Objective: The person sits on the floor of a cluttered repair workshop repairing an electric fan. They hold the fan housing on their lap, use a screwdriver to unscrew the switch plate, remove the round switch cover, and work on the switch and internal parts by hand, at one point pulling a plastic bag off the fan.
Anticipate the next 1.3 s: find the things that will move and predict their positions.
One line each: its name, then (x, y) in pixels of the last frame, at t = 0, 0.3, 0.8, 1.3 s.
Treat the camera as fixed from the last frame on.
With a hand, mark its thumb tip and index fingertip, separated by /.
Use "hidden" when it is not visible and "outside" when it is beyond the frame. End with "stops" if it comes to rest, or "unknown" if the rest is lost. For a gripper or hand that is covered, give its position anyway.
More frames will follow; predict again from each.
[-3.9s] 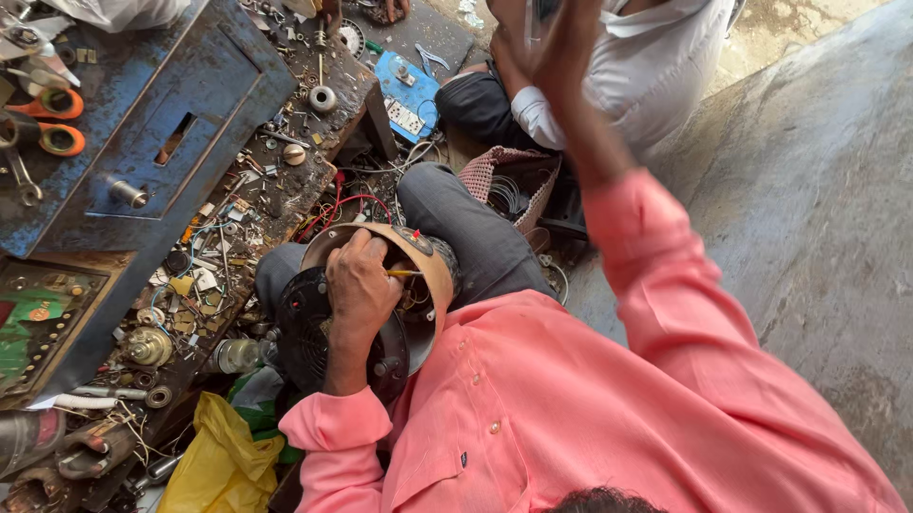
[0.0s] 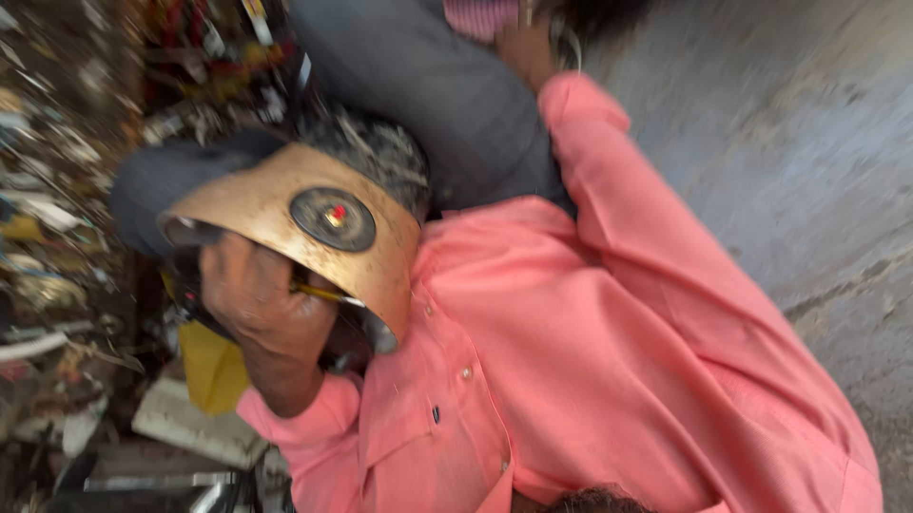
electric fan housing with black base: (307, 242) (299, 275) (296, 293) (307, 295)
left hand: (340, 237)/(299, 217) (346, 232)/(312, 227) (324, 229)/(317, 234) (328, 190)/(305, 173)
right hand: (438, 19)/(470, 9) (422, 25)/(454, 1) (437, 83)/(453, 42) (250, 416)/(189, 316)

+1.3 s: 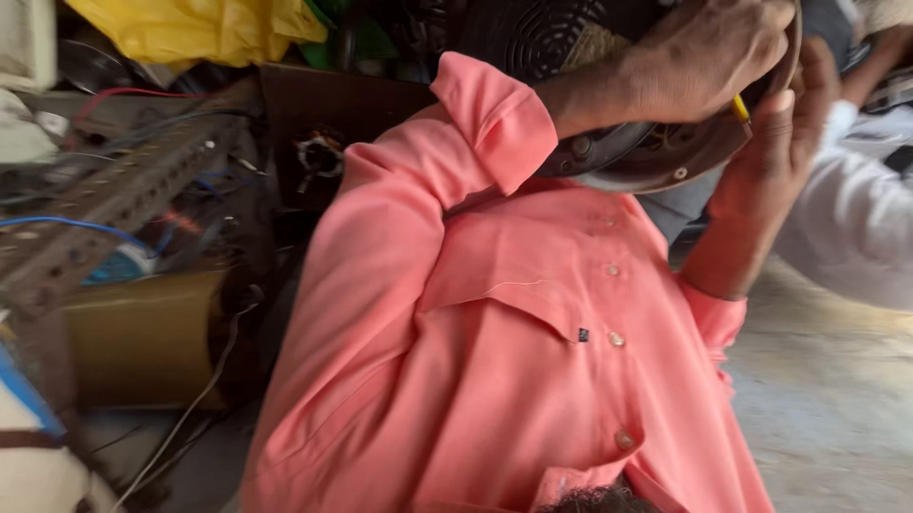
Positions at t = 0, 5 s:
electric fan housing with black base: (649, 78) (685, 82)
left hand: (768, 73)/(772, 52) (720, 88)/(749, 75)

